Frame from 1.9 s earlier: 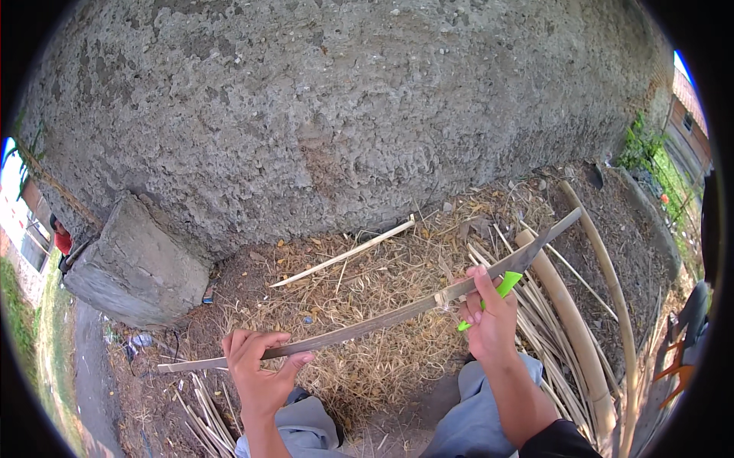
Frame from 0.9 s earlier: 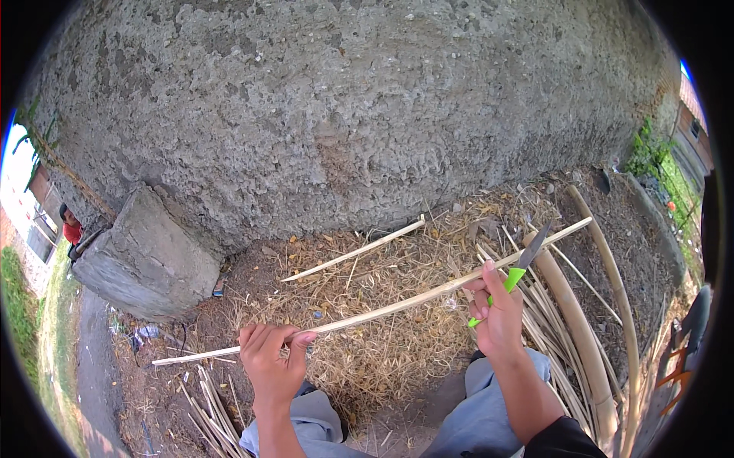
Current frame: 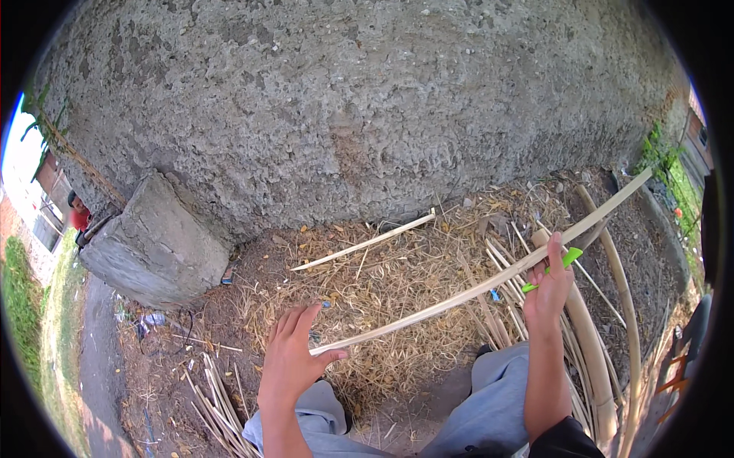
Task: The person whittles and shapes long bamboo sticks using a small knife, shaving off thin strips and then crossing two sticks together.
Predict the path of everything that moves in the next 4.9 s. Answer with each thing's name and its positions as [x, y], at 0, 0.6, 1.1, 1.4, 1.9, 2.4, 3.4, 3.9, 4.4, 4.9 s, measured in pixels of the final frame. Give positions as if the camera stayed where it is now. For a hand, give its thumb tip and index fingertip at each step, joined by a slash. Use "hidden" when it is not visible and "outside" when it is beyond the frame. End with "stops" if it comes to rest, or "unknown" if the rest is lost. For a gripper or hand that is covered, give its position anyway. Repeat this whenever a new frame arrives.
long flat bamboo strip: [487, 285] [456, 287] [453, 297] [450, 232] [384, 259] [383, 275] [451, 272] [408, 267] [426, 252] [382, 284]
small knife with green handle: [570, 256] [583, 261] [576, 247] [543, 237] [431, 340] [401, 367] [487, 275] [434, 336] [438, 341] [404, 372]
left hand: [341, 351]/[314, 308] [341, 339]/[313, 304] [344, 357]/[320, 358] [348, 349]/[334, 360] [366, 364]/[390, 369] [374, 371]/[389, 382] [401, 398]/[416, 405] [383, 379]/[396, 371] [387, 381]/[397, 379] [376, 375]/[384, 369]
right hand: [558, 235]/[550, 249] [585, 236]/[574, 247] [575, 227]/[563, 235] [544, 239]/[529, 231] [434, 351]/[434, 327] [407, 376]/[407, 359] [488, 285]/[488, 275] [435, 346]/[437, 332] [444, 346]/[443, 335] [410, 383]/[415, 367]

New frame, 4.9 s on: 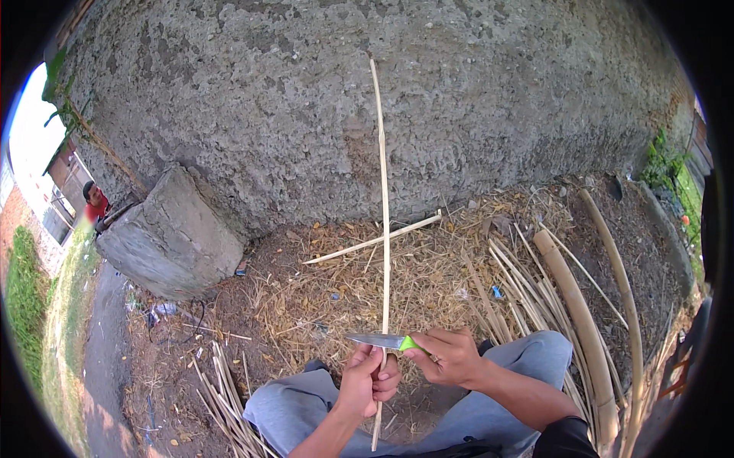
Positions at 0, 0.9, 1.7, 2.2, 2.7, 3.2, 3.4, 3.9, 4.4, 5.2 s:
long flat bamboo strip: [387, 261] [387, 263] [381, 263] [374, 263] [372, 260] [375, 253] [375, 254] [373, 258] [378, 263] [373, 273]
small knife with green handle: [404, 342] [395, 343] [400, 259] [394, 257] [390, 200] [393, 170] [397, 158] [379, 243] [406, 320] [385, 285]
left hand: [378, 345]/[386, 340] [381, 347]/[390, 336] [371, 343]/[383, 336] [364, 343]/[376, 338] [362, 341]/[375, 337] [362, 342]/[376, 338] [363, 341]/[376, 338] [360, 343]/[374, 339] [370, 343]/[375, 349] [343, 364]/[370, 363]
right hand: [408, 354]/[413, 338] [399, 350]/[402, 338] [402, 268]/[409, 261] [397, 264]/[402, 255] [394, 201]/[400, 198] [394, 174]/[400, 171] [398, 164]/[404, 164] [384, 250]/[386, 241] [393, 339]/[402, 329] [366, 311]/[378, 320]

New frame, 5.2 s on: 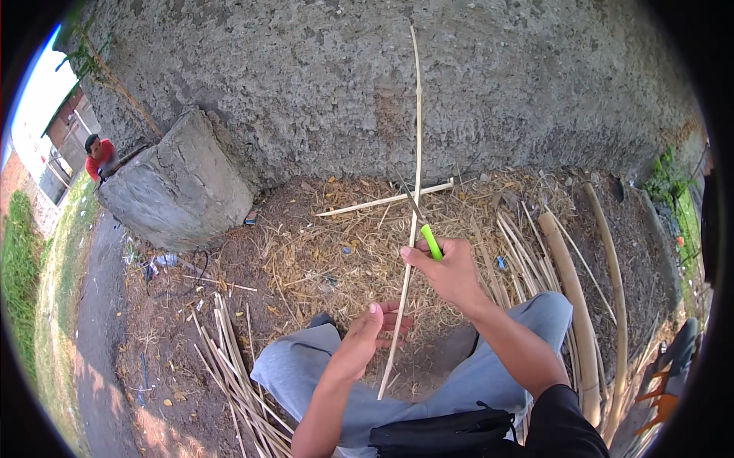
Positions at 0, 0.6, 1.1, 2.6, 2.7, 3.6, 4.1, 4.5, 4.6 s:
long flat bamboo strip: [415, 215] [420, 224] [423, 228] [408, 207] [403, 205] [397, 194] [398, 191] [398, 185] [401, 183]
small knife with green handle: [425, 228] [424, 355] [420, 366] [406, 277] [402, 276] [399, 213] [411, 170] [429, 119] [432, 114]
left hand: [376, 306]/[398, 309] [395, 359]/[412, 353] [398, 367]/[407, 350] [373, 354]/[373, 350] [371, 352]/[371, 349] [357, 348]/[358, 344] stops
right hand: [407, 251]/[414, 262] [428, 364]/[433, 342] [424, 376]/[429, 359] [404, 291]/[411, 284] [403, 285]/[410, 278] [402, 221]/[408, 219] [412, 175]/[417, 176] [430, 122]/[437, 131] [432, 115]/[440, 122]

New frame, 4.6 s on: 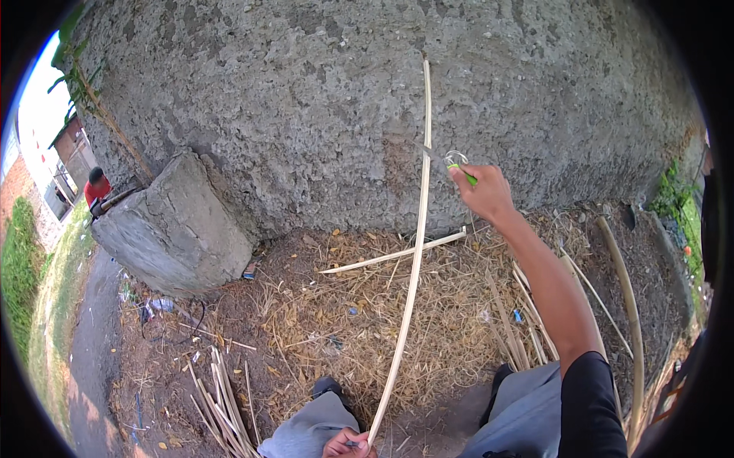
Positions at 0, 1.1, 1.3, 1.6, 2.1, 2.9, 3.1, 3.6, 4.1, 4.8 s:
long flat bamboo strip: [417, 254] [411, 251] [409, 253] [412, 256] [412, 251] [402, 258] [404, 257] [552, 238] [571, 183] [502, 252]
small knife with green handle: [452, 168] [442, 159] [435, 156] [435, 162] [450, 143] [490, 265] [517, 304] [552, 275] [531, 289] [575, 276]
left hand: [364, 442]/[365, 439] [362, 434]/[359, 435] [361, 433]/[359, 431] [363, 433]/[362, 427] [362, 433]/[361, 430] [366, 428]/[367, 415] [366, 431]/[360, 419] [414, 427]/[409, 416] [439, 388]/[428, 360] [394, 364]/[386, 365]
right hand: [452, 171]/[459, 177] [443, 164]/[450, 166] [440, 162]/[449, 169] [435, 168]/[449, 177] [460, 151]/[465, 154] [491, 279]/[495, 293] [502, 316]/[496, 325] [543, 281]/[520, 273] [512, 294]/[504, 284] [556, 272]/[542, 259]

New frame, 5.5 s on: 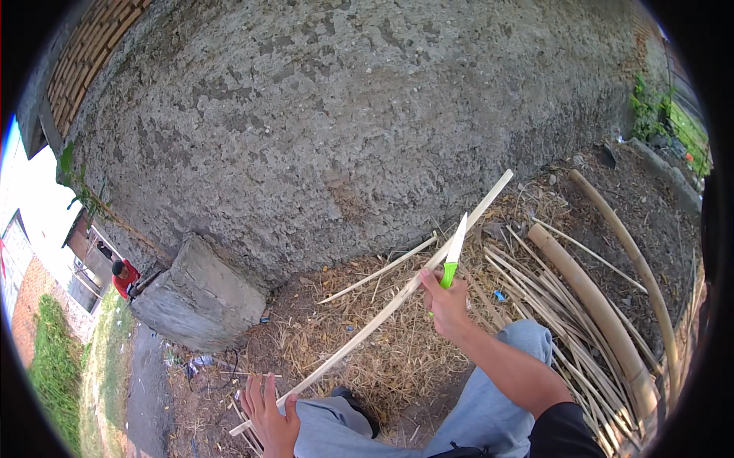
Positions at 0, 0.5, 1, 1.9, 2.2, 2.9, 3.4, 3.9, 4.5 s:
long flat bamboo strip: [381, 317] [373, 316] [359, 332] [356, 343] [355, 348] [362, 385] [334, 402] [339, 379] [362, 362]
small knife with green handle: [451, 266] [408, 283] [401, 301] [379, 338] [380, 329] [411, 280] [445, 249] [439, 332] [379, 364]
left hand: [295, 395]/[275, 382] [341, 381]/[333, 374] [329, 400]/[325, 397] [336, 424]/[337, 425] [336, 427]/[338, 430] outside outside [320, 440]/[320, 438] [338, 434]/[350, 439]
right hand: [424, 271]/[419, 280] [397, 294]/[393, 304] [404, 309]/[399, 314] [388, 345]/[386, 332] [387, 339]/[387, 327] [416, 293]/[418, 286] [447, 257]/[442, 267] [426, 334]/[430, 339] [384, 370]/[395, 366]

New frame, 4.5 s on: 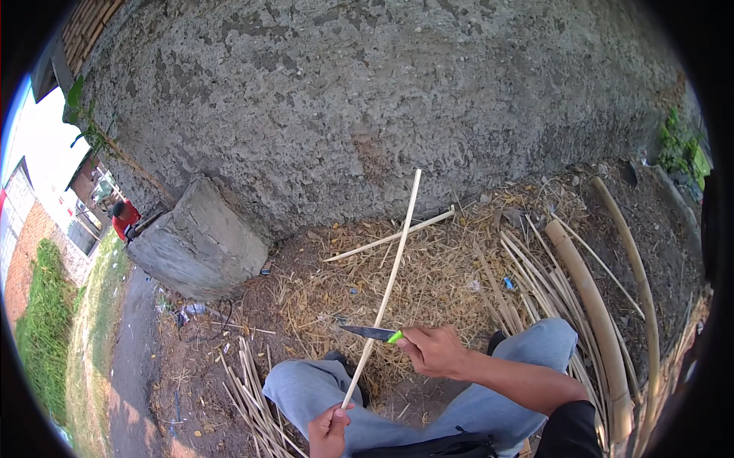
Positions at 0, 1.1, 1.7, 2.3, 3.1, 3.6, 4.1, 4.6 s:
long flat bamboo strip: [374, 332] [381, 321] [382, 316] [383, 317] [360, 334] [368, 315] [371, 333] [391, 354]
small knife with green handle: [393, 337] [399, 341] [404, 321] [408, 309] [401, 312] [395, 305] [412, 285] [469, 231]
left hand: [339, 409]/[350, 414] [353, 412]/[353, 411] [355, 411]/[355, 409] [360, 407]/[360, 403] [327, 411]/[327, 413] [340, 404]/[341, 405] [339, 417]/[341, 423] [325, 450]/outside
right hand: [399, 344]/[410, 340] [397, 349]/[416, 345] [400, 327]/[420, 325] [403, 315]/[421, 312] [404, 319]/[410, 309] [396, 320]/[404, 306] [412, 292]/[420, 286] [464, 232]/[468, 241]

